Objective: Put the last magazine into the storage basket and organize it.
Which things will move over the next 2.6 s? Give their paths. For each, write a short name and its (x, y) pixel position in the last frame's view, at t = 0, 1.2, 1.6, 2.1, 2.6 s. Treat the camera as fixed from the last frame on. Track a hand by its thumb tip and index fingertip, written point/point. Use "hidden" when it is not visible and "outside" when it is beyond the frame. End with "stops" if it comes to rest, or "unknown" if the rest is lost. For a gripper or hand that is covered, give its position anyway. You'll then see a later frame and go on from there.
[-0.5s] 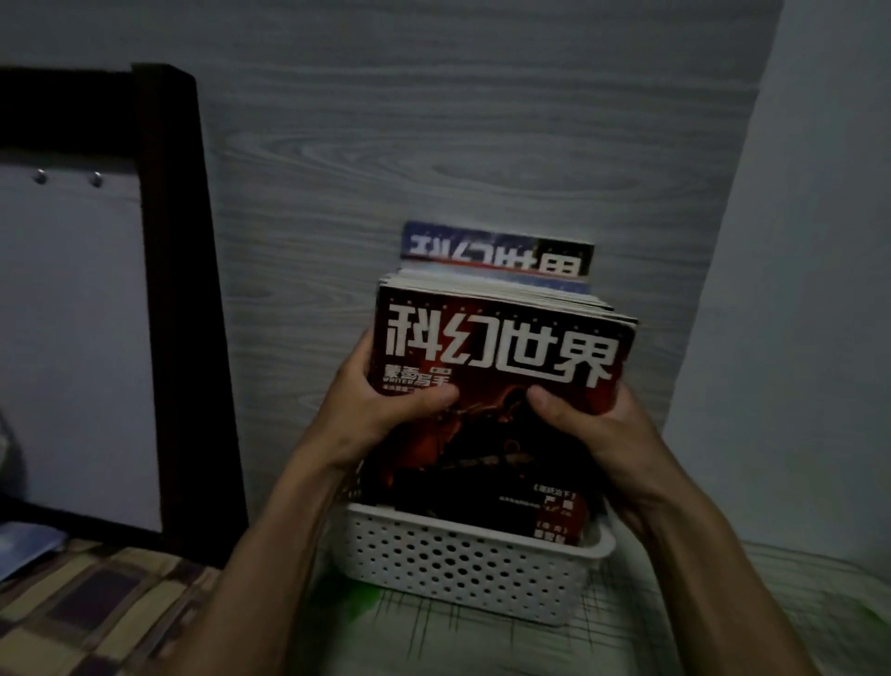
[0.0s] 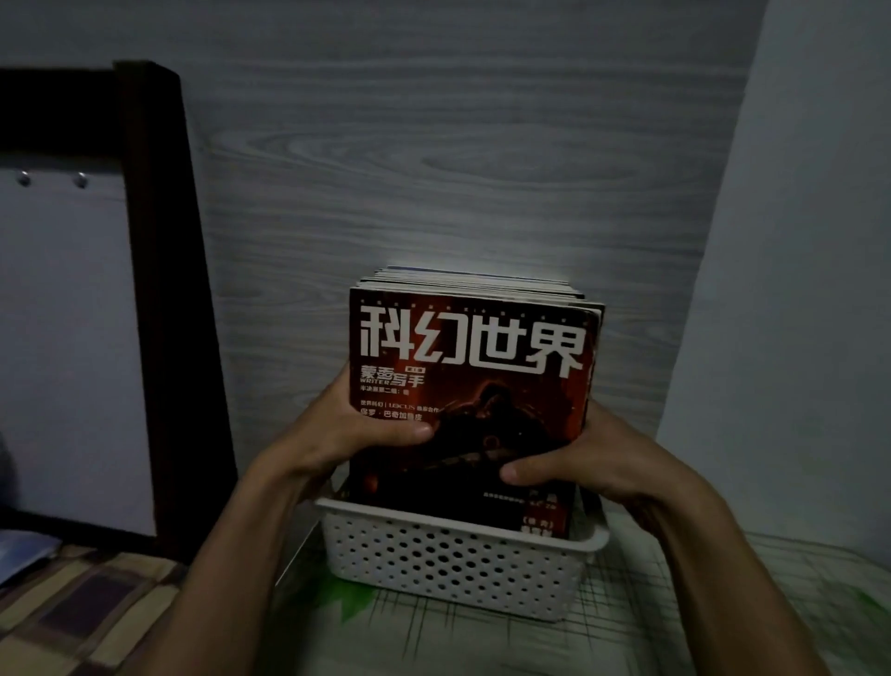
left hand: (425, 441)/(409, 363) (387, 313)/(420, 317) (421, 208)/(396, 179) (524, 257)/(499, 279) (502, 225)/(476, 205)
right hand: (505, 485)/(514, 385) (559, 304)/(533, 320) (569, 279)/(618, 244) (548, 292)/(551, 260) (566, 314)/(561, 271)

